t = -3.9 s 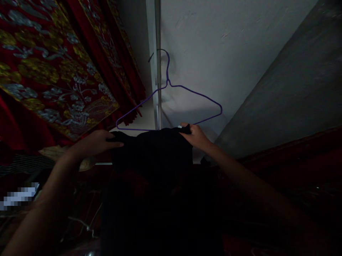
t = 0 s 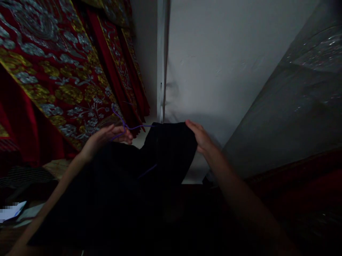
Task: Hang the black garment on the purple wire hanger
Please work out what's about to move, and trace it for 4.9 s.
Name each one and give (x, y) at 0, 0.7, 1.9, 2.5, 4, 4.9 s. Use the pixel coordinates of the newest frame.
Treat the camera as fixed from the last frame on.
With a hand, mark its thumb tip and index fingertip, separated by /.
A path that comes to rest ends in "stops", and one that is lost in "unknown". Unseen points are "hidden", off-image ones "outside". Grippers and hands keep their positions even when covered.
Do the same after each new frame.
black garment: (139, 178) (162, 155) (162, 151) (162, 152) (164, 152) (163, 148)
purple wire hanger: (126, 129) (159, 110) (159, 113) stops
left hand: (115, 125)/(124, 134) (140, 161)/(139, 160) (152, 189)/(151, 184) (161, 190)/(164, 187) (159, 153)/(158, 143) (115, 151)/(115, 157)
right hand: (184, 121)/(182, 128) (206, 130)/(205, 130) (167, 187)/(167, 188) (162, 187)/(165, 190) (165, 124)/(165, 132) (159, 171)/(161, 178)

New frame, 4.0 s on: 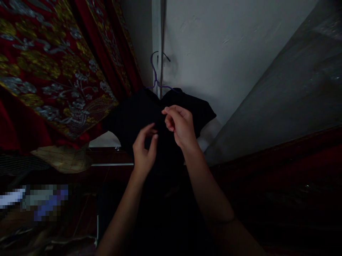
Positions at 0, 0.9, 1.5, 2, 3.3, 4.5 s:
black garment: (162, 135) (161, 132) (157, 171) (160, 159) (154, 150) (169, 140)
left hand: (157, 136)/(156, 126) (110, 136)/(111, 142) (149, 154)/(150, 154) (154, 157)/(156, 149) unknown
right hand: (163, 104)/(163, 114) (157, 155)/(159, 161) (169, 156)/(161, 161) (158, 142)/(156, 144) (167, 124)/(171, 128) (195, 103)/(196, 99)

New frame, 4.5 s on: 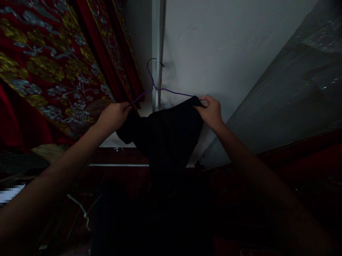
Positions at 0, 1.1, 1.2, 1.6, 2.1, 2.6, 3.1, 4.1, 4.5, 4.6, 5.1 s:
black garment: (166, 141) (162, 141) (162, 140) (160, 136) (153, 176) (154, 138) (155, 137) (146, 143) (148, 139) (152, 139) (158, 136)
purple wire hanger: (156, 92) (152, 91) (152, 90) (123, 96) (152, 135) (176, 94) (159, 88) stops
left hand: (130, 108)/(130, 111) (128, 99)/(129, 103) (126, 99)/(126, 103) (127, 96)/(125, 101) (168, 131)/(176, 138) (111, 114)/(128, 118) (131, 141)/(131, 137) (133, 158)/(132, 156) (137, 162)/(113, 153) (145, 164)/(128, 152) (160, 162)/(161, 164)

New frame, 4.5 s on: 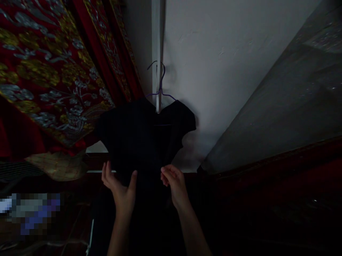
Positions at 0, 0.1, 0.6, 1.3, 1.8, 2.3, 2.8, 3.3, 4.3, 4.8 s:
black garment: (149, 146) (153, 146) (160, 142) (158, 139) (161, 141) (154, 134) (162, 156) (169, 177) (152, 159) (156, 157)
left hand: (137, 171)/(112, 161) (146, 173)/(128, 160) (162, 171)/(163, 173) (168, 160)/(169, 160) (160, 110)/(161, 112) (100, 133)/(101, 135) (129, 159)/(132, 157) (170, 169)/(174, 169) (135, 167)/(136, 165) (121, 147)/(117, 153)
right hand: (161, 167)/(162, 173) (160, 168)/(160, 174) (162, 161)/(162, 168) (170, 109)/(169, 115) (162, 117)/(165, 123) (151, 154)/(156, 161) (169, 172)/(172, 178) (178, 159)/(159, 164) (164, 126)/(159, 123) (185, 131)/(181, 132)

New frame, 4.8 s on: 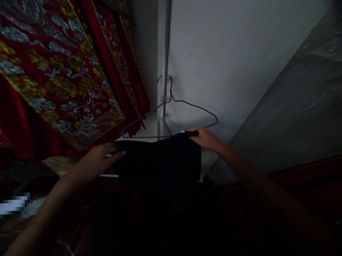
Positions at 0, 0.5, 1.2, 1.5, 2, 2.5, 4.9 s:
black garment: (159, 164) (165, 161) (155, 156) (164, 153) (181, 154) (168, 149) (132, 193)
purple wire hanger: (171, 109) (172, 109) (170, 109) (167, 104) (163, 101) (165, 102) hidden
left hand: (126, 152)/(123, 158) (137, 136)/(130, 142) (154, 117)/(156, 109) (147, 114)/(150, 112) (133, 114)/(134, 116) (130, 116)/(132, 114) unknown
right hand: (188, 138)/(185, 139) (191, 140)/(191, 142) (182, 143)/(176, 136) (203, 125)/(214, 110) (215, 101)/(202, 116) unknown

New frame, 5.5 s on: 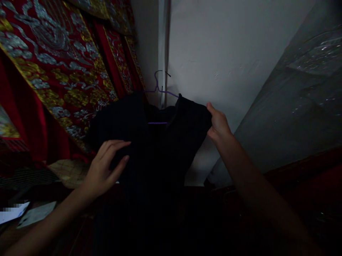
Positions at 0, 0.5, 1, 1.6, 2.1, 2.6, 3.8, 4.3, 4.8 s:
black garment: (152, 149) (161, 158) (164, 153) (155, 151) (160, 150) (161, 150) (157, 142) (163, 164) (165, 193)
purple wire hanger: (158, 94) (162, 110) stops
left hand: (125, 158)/(131, 145) (156, 162)/(151, 167) (151, 160)/(149, 167) (154, 179)/(156, 185) (162, 182)/(161, 170) (161, 178)/(163, 179) unknown
right hand: (205, 100)/(201, 109) (206, 121)/(203, 127) (201, 138)/(205, 134) (161, 181)/(160, 186) (163, 181)/(163, 186) (164, 162)/(161, 168) (162, 152)/(162, 158) (166, 183)/(166, 192) unknown

